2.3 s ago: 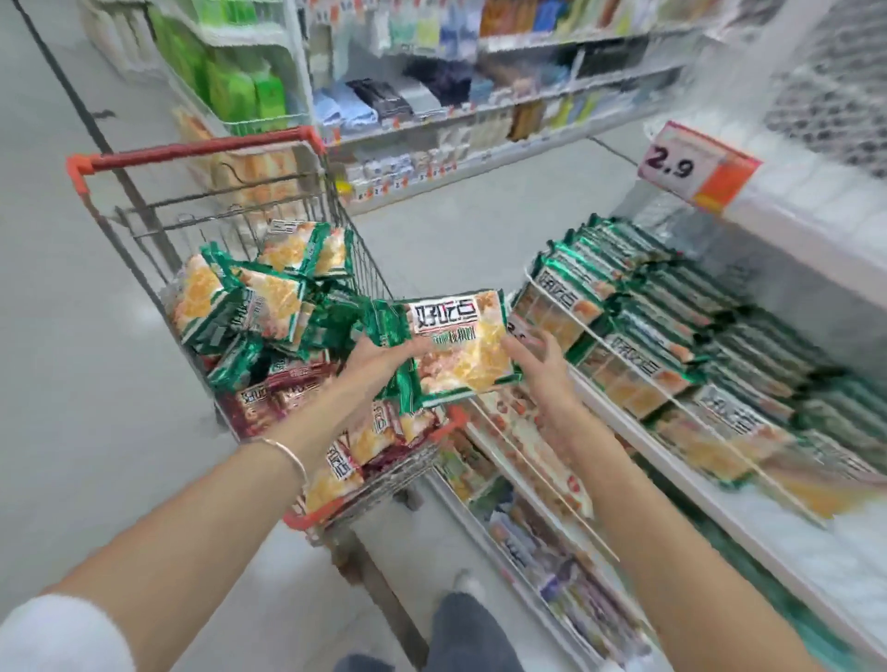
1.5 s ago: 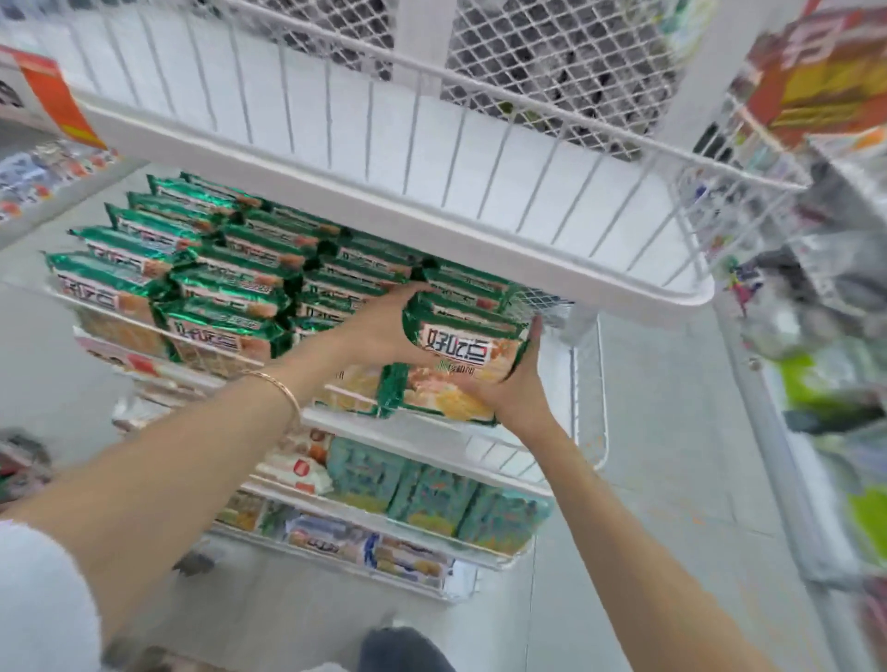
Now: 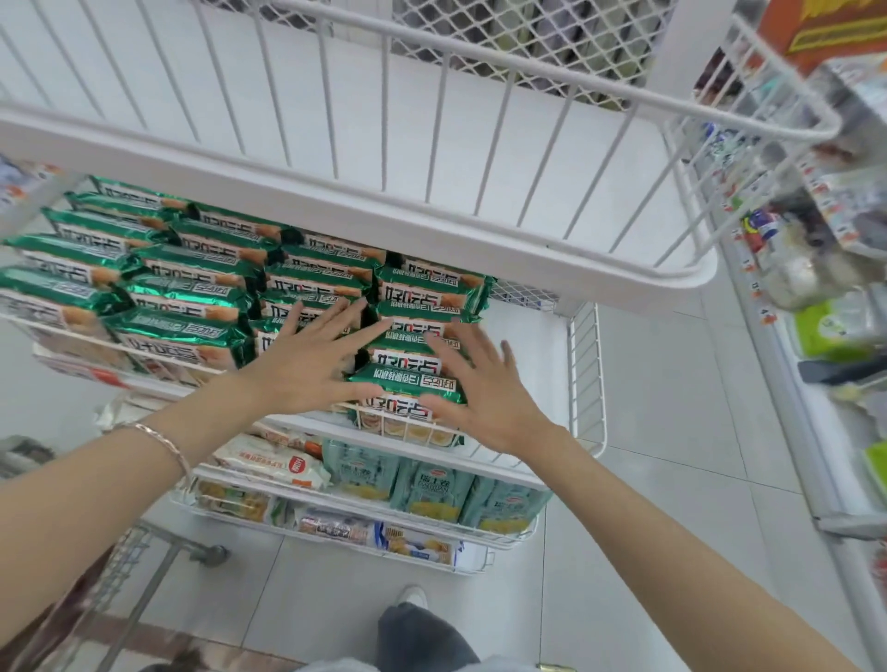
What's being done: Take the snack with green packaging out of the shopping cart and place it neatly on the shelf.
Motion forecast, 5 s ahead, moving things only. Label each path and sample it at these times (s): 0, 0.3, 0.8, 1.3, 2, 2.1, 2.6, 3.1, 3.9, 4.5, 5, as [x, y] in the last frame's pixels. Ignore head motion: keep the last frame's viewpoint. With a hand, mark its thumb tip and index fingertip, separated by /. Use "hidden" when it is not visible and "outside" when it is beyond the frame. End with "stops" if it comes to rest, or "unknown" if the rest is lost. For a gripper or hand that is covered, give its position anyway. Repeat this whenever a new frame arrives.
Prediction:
stack of green biscuit packs: outside outside outside outside outside outside outside outside outside outside [542, 394]
left hand: [383, 387]/[389, 316] [376, 387]/[387, 322] [376, 391]/[388, 331] [175, 424]/[174, 376] outside outside outside outside outside outside [546, 390]/[497, 329]
right hand: [422, 393]/[428, 335] [401, 406]/[400, 354] [432, 410]/[398, 385] [321, 427]/[289, 392] outside outside outside outside outside outside/[58, 388] [541, 397]/[588, 325]

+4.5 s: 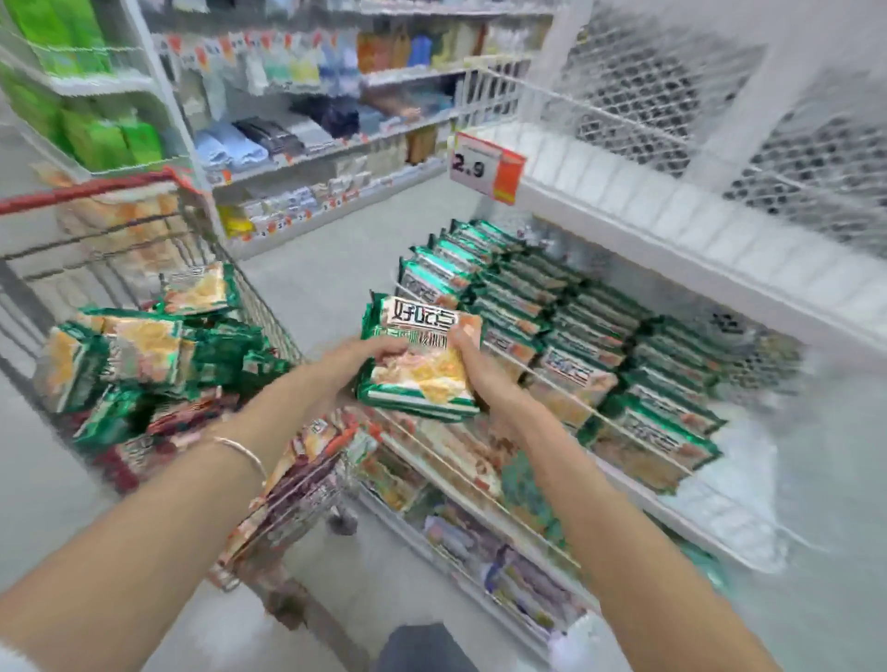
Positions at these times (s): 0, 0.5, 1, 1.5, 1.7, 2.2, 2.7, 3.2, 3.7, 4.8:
stack of green biscuit packs: [423, 356] [840, 449] [770, 436] [758, 414] [776, 408] stops
stack of green biscuit packs: [143, 349] [143, 349] [143, 349] [143, 349] [143, 349] [143, 349] [143, 349] [143, 349] [131, 344] [73, 374]
left hand: [408, 350]/[405, 363] [847, 452]/[780, 401] [756, 445]/[757, 372] [725, 428]/[765, 354] [746, 434]/[771, 359] [748, 403]/[753, 351] [419, 368]/[414, 326] [134, 436]/[113, 436] [41, 382]/[35, 393] [2, 348]/[59, 374]
right hand: [454, 319]/[446, 339] [829, 462]/[856, 430] [764, 457]/[799, 414] [755, 441]/[775, 375] [755, 461]/[768, 394] [778, 427]/[770, 410] [500, 382]/[501, 355] [270, 423]/[264, 404] [135, 340]/[142, 302] [197, 289]/[209, 284]

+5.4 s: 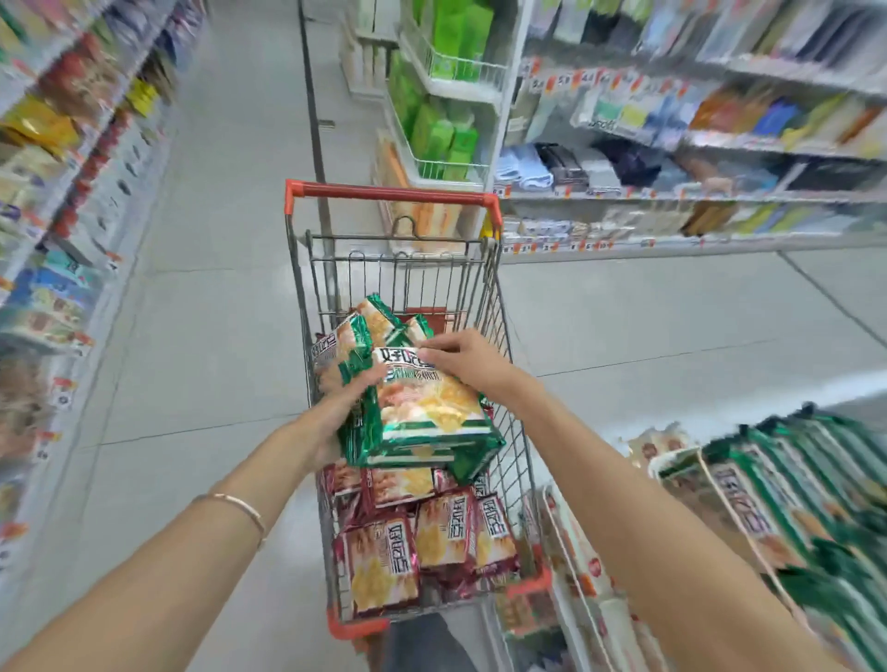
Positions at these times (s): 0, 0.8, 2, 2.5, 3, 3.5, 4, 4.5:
stack of green biscuit packs: [423, 405] outside outside outside stops
left hand: [399, 370]/[388, 383] outside outside outside outside [361, 528]/[348, 515] [254, 416]/[248, 404] [296, 326]/[299, 351]
right hand: [418, 359]/[414, 353] outside outside outside outside [499, 564]/[498, 523] [366, 371]/[387, 358] [351, 329]/[361, 356]

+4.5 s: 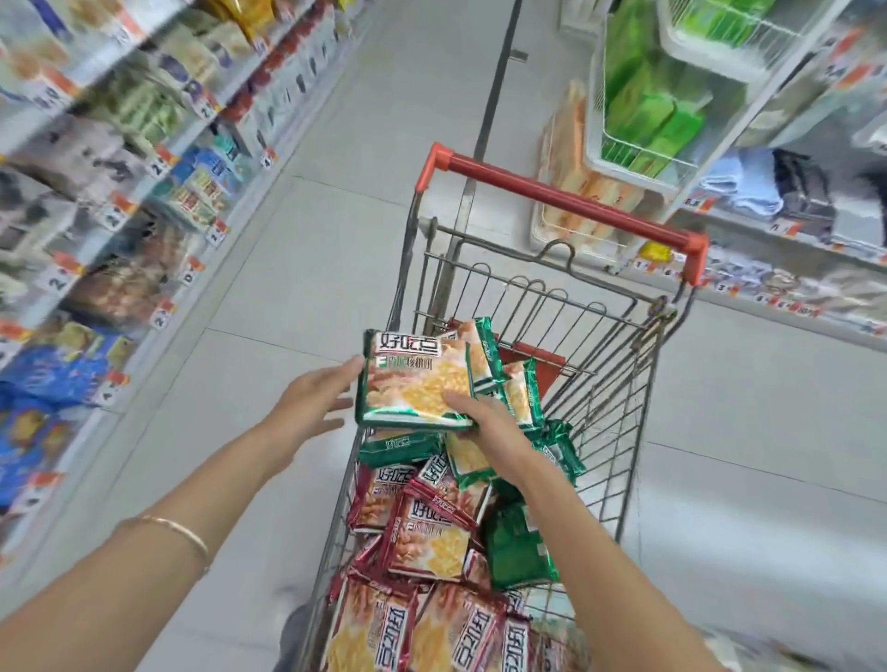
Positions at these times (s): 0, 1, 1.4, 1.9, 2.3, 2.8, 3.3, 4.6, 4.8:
stack of green biscuit packs: [416, 380] [440, 574] outside hidden hidden hidden hidden hidden hidden
left hand: [368, 362]/[365, 383] [414, 552]/[400, 467] outside unknown
right hand: [432, 394]/[437, 407] [427, 668]/[471, 561] outside unknown

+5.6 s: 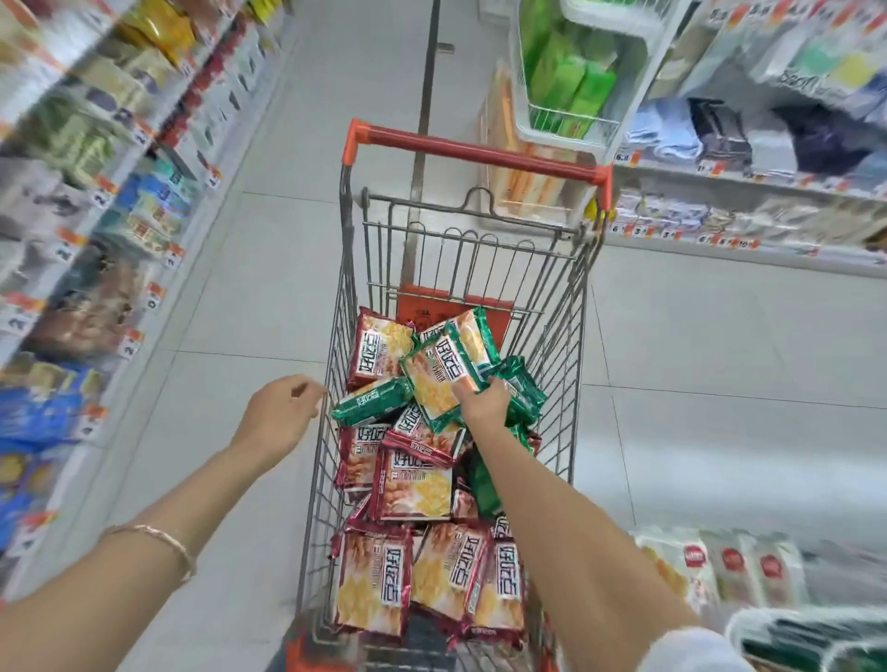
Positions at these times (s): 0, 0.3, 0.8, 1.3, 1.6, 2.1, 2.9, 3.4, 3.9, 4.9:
stack of green biscuit packs: [443, 374] [451, 363] [375, 395] [349, 392] [385, 437] [485, 513] outside outside outside hidden
left hand: [315, 385]/[328, 397] [362, 370]/[357, 365] [344, 382]/[347, 393] [329, 368]/[322, 378] [342, 378]/[348, 415] [480, 459]/[463, 434] outside outside outside [399, 430]/[402, 405]
right hand: [456, 384]/[487, 385] [474, 367]/[471, 368] [492, 419]/[496, 377] [498, 415]/[492, 378] [480, 462]/[464, 445] [512, 497]/[542, 458] outside outside outside [521, 510]/[504, 449]

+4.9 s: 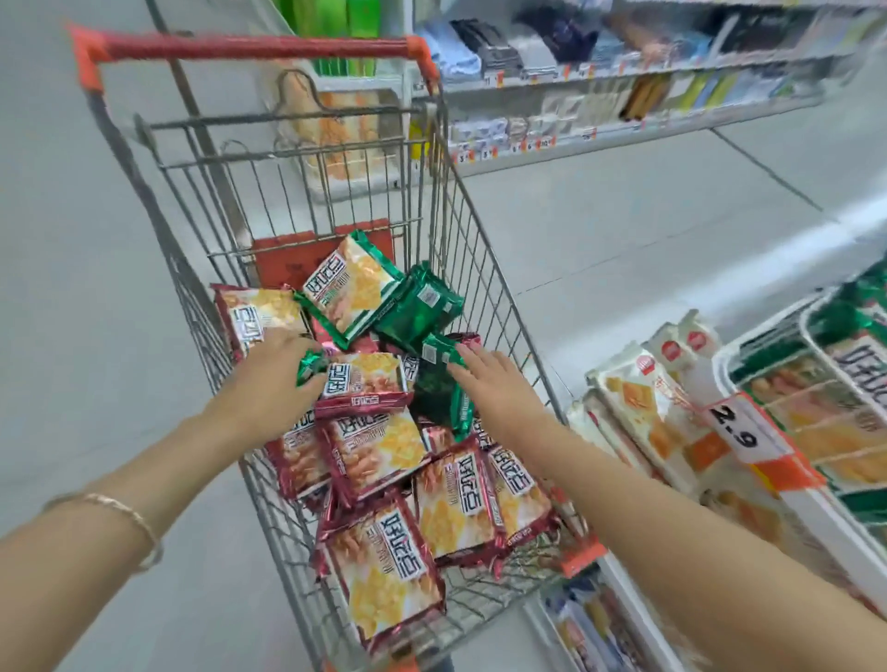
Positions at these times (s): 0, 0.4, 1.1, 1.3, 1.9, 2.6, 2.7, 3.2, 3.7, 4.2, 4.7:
stack of green biscuit packs: [443, 385] [434, 374] [331, 384] [329, 382] [400, 353] [837, 314] outside outside outside outside outside
left hand: [327, 375]/[317, 352] [338, 352]/[335, 339] [304, 359]/[304, 363] [309, 348]/[293, 364] [380, 330]/[390, 350] outside/[830, 257] outside outside outside outside [401, 376]/[421, 365]
right hand: [494, 398]/[449, 351] [451, 360]/[432, 334] [433, 323]/[430, 280] [416, 315]/[416, 282] [451, 376]/[427, 338] outside/[873, 330] outside outside outside outside [532, 419]/[538, 411]

